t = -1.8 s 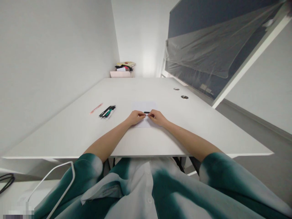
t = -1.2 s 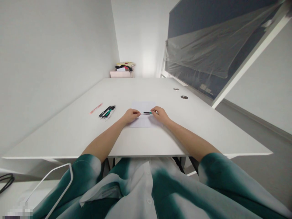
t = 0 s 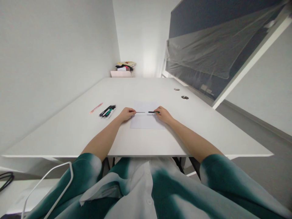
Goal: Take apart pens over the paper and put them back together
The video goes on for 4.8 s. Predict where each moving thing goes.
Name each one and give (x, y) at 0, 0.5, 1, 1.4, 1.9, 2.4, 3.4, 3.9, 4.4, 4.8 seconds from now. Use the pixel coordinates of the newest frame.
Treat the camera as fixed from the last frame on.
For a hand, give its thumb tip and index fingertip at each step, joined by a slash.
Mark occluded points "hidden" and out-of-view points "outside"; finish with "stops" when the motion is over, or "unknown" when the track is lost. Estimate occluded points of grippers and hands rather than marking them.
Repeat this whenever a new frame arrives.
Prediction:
green and black pen: (155, 112) (154, 112) (151, 113) (150, 114) stops
left hand: (136, 113)/(136, 114) (136, 113)/(136, 114) (140, 114)/(140, 115) (142, 115)/(143, 114) stops
right hand: (156, 113)/(152, 112) (155, 113)/(152, 113) (152, 115)/(148, 115) stops

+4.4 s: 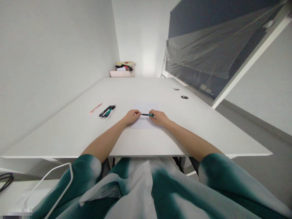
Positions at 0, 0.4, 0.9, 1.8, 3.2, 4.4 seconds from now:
green and black pen: (149, 115) (149, 115) (149, 115) (149, 114) (150, 110) (152, 108)
right hand: (150, 116)/(149, 115) (150, 115)/(149, 117) (151, 116)/(149, 114) (150, 116)/(148, 114) (154, 110)/(154, 109) (161, 99)/(153, 106)

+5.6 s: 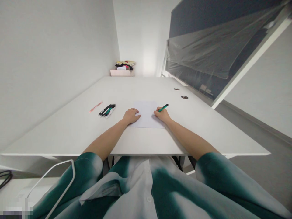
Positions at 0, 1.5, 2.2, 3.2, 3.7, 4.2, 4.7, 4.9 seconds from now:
green and black pen: (162, 109) (162, 109) (159, 110) (153, 108) (147, 116) (146, 118) (150, 114) (162, 111)
left hand: (140, 115)/(138, 113) (144, 113)/(145, 110) (147, 114)/(148, 114) (143, 112)/(144, 112) (140, 113)/(141, 112) (139, 112)/(141, 112) (139, 114)/(139, 105) (138, 114)/(136, 106)
right hand: (155, 112)/(156, 115) (151, 108)/(152, 111) (149, 108)/(149, 111) (162, 100)/(154, 106) (149, 118)/(146, 116) (146, 120)/(144, 119) (151, 116)/(147, 116) (161, 112)/(159, 113)

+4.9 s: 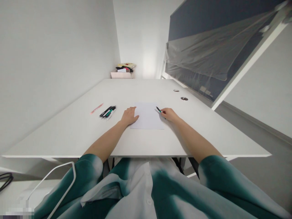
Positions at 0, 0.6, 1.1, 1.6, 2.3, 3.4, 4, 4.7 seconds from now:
green and black pen: (162, 113) (176, 110) stops
left hand: (138, 115)/(136, 107) (137, 115)/(134, 108) (137, 115)/(134, 111) (137, 115)/(136, 113) (136, 115)/(135, 113) (115, 110)/(115, 109) (114, 111)/(112, 111) (118, 110)/(116, 111)
right hand: (162, 113)/(159, 114) (177, 112)/(176, 112) (176, 112)/(176, 112) (177, 109)/(176, 109) (156, 115)/(155, 115) (157, 113)/(156, 113) stops

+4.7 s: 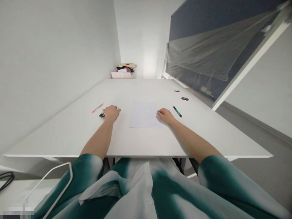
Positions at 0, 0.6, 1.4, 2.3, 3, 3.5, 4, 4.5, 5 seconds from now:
white pen: (116, 111) (146, 109) stops
left hand: (119, 110)/(116, 111) (138, 108)/(137, 109) (138, 113)/(137, 112) stops

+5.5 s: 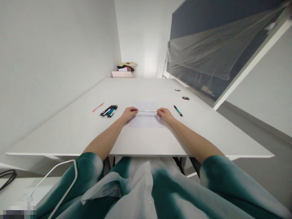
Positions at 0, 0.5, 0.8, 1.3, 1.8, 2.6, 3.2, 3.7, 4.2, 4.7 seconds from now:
left hand: (139, 113)/(138, 111) (139, 112)/(137, 111) (138, 113)/(137, 112) (138, 112)/(138, 111) (139, 112)/(138, 112) (138, 111)/(137, 112) (139, 110)/(137, 113) (139, 112)/(138, 112) (140, 114)/(139, 114) (142, 115)/(144, 114)

